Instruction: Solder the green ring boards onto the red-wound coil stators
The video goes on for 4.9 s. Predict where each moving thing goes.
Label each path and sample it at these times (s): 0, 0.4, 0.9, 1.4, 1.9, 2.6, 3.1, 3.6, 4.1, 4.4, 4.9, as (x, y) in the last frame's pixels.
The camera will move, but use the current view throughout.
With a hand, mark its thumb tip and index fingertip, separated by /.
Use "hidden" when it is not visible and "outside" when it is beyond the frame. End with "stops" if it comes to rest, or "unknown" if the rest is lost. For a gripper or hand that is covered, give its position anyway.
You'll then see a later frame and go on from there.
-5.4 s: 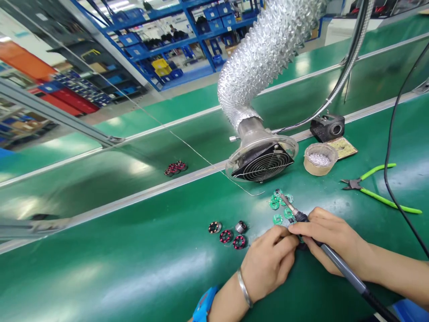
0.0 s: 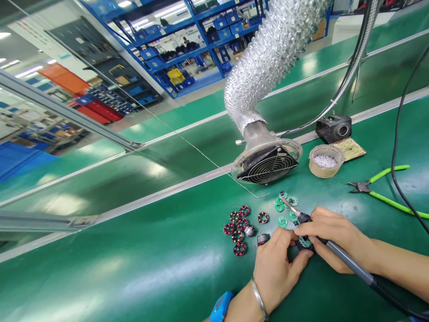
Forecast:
soldering iron: (330, 244) (332, 246) (330, 242) (331, 242) (331, 253) (345, 248) (361, 266) (363, 265) (366, 268) (359, 271) (361, 270)
left hand: (303, 251)/(299, 244) (304, 248)/(304, 246) (299, 247)/(302, 250) (311, 240)/(302, 247) (306, 238)/(299, 248) (301, 236)/(298, 246) (298, 241)/(297, 247) stops
right hand: (315, 237)/(296, 236) (312, 242)/(299, 234) (317, 245)/(300, 236) (317, 244)/(298, 235) (319, 249)/(299, 246) (330, 247)/(309, 232) (343, 257)/(329, 262) (349, 260)/(329, 259) (350, 261)/(328, 253) (339, 266)/(320, 263) (345, 265)/(325, 261)

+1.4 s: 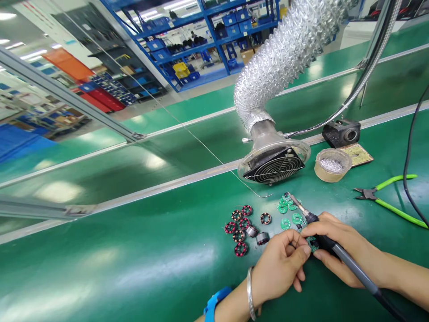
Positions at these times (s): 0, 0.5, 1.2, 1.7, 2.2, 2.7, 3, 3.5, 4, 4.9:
soldering iron: (337, 249) (337, 260) (354, 256) (373, 276) (374, 275) (379, 279) (372, 282) (373, 281) (375, 273) (335, 252)
left hand: (316, 245)/(305, 251) (310, 242)/(302, 252) (305, 240)/(300, 250) (301, 245)/(299, 251) (301, 245)/(301, 252) (301, 245)/(301, 253) (300, 246)/(301, 253) (301, 247)/(302, 253) (303, 247)/(301, 253) (300, 252)/(299, 250)
right hand: (321, 249)/(303, 239) (324, 255)/(305, 251) (337, 254)/(317, 237) (353, 266)/(338, 270) (358, 269)/(339, 267) (361, 270)/(337, 260) (349, 274)/(328, 270) (355, 274)/(334, 268) (358, 271)/(335, 257) (319, 245)/(304, 238)

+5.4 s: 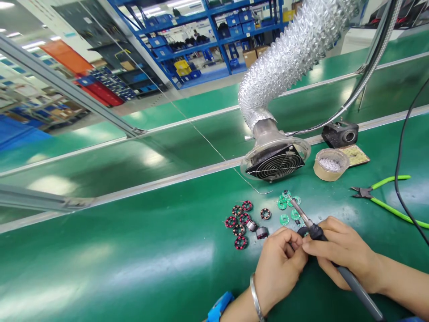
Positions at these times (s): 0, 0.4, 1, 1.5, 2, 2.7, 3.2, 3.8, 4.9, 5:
soldering iron: (333, 258) (343, 251) (372, 280) (370, 277) (381, 231) (342, 249) (341, 245) (336, 249) (338, 246) (338, 245)
coil stator with green ring board: (306, 236) (309, 239) (309, 237) (309, 236) (309, 239) (313, 240) (311, 239) hidden (295, 281) (295, 281)
red-wound coil stator: (262, 233) (262, 233) (262, 233) (262, 233) (262, 233) (262, 233) (262, 233) (262, 233) (271, 239) (279, 248)
left hand: (306, 249)/(302, 254) (300, 248)/(301, 253) (301, 246)/(302, 253) (304, 247)/(303, 253) (303, 248)/(303, 254) (303, 246)/(304, 244) (307, 251)/(310, 248) (310, 255)/(314, 252) (265, 239)/(269, 238) (268, 240)/(273, 240)
right hand: (319, 251)/(303, 251) (329, 247)/(310, 236) (352, 265)/(333, 269) (353, 267)/(332, 270) (362, 221)/(353, 207) (323, 242)/(311, 236) (322, 242)/(312, 234) (316, 242)/(308, 241) (324, 239)/(307, 237) (325, 239)/(308, 237)

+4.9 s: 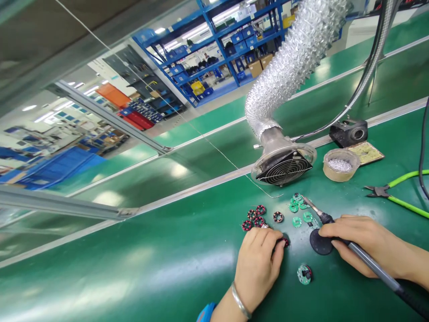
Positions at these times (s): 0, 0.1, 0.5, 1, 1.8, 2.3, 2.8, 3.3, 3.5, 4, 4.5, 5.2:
soldering iron: (353, 247) (352, 246) (353, 247) (351, 244) (354, 258) (345, 247) (346, 249) (352, 254) (355, 254) (356, 250) (363, 236) (349, 251)
red-wound coil stator: (285, 240) (293, 248) (309, 253) (319, 243) (318, 238) (324, 239) (322, 241) (327, 243) (327, 243) (327, 243) (327, 243) hidden
green ring circuit board: (297, 221) (297, 221) (297, 221) (297, 221) (297, 221) (297, 221) (299, 222) (315, 243) (318, 244) (319, 234) (332, 230) (323, 242)
left hand: (279, 239)/(283, 239) (282, 240)/(287, 241) (295, 261)/(311, 243) (320, 254)/(320, 242) (297, 230)/(302, 237) (321, 250)/(333, 252) (296, 225)/(299, 218) (311, 259)/(318, 257) (306, 245)/(317, 247) (313, 232)/(317, 247) (308, 240)/(315, 234) (316, 247)/(317, 250)
right hand: (338, 240)/(320, 238) (338, 240)/(320, 238) (339, 240)/(319, 238) (343, 242)/(320, 233) (332, 251)/(323, 254) (329, 244)/(317, 238) (333, 246)/(319, 240) (322, 251)/(314, 238) (327, 248)/(318, 239) (322, 244)/(323, 229) (340, 232)/(326, 223) (334, 245)/(316, 242)

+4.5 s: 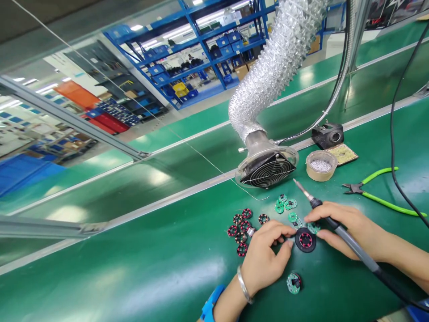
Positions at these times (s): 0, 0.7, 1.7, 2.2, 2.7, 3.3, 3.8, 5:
soldering iron: (340, 231) (329, 246) (329, 252) (348, 250) (357, 270) (356, 269) (328, 244) (327, 254)
green ring circuit board: (313, 228) (306, 241) (302, 235) (305, 239) (305, 238) (305, 238) (303, 239) (301, 236)
left hand: (292, 240)/(299, 234) (301, 246)/(301, 249) (296, 244)/(300, 249) (296, 245)/(300, 248) (297, 246)/(300, 248) (297, 246)/(301, 247) (297, 245)/(300, 247) (298, 249)/(297, 252)
right hand: (321, 229)/(307, 221) (316, 242)/(299, 241) (318, 247)/(299, 246) (335, 249)/(312, 231) (340, 264)/(325, 264) (340, 258)/(322, 258) (312, 236)/(297, 232) (316, 246)/(296, 243)

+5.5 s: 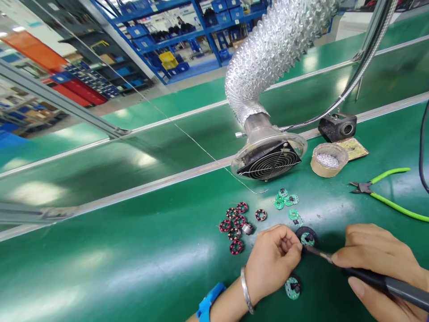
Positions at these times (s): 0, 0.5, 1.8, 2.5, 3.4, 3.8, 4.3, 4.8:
soldering iron: (375, 280) (371, 275) (336, 253) (342, 264) (374, 276) (371, 273) (372, 272) (379, 271)
left hand: (299, 246)/(298, 252) (298, 246)/(298, 252) (309, 255)/(304, 240) (301, 251)/(300, 259) (294, 253)/(299, 260) stops
right hand: (357, 271)/(338, 270) (353, 269)/(336, 269) (315, 241)/(300, 235) (324, 250)/(305, 251) (351, 269)/(335, 271) (354, 272)/(337, 271) (357, 274)/(339, 274) (362, 272)/(340, 265)

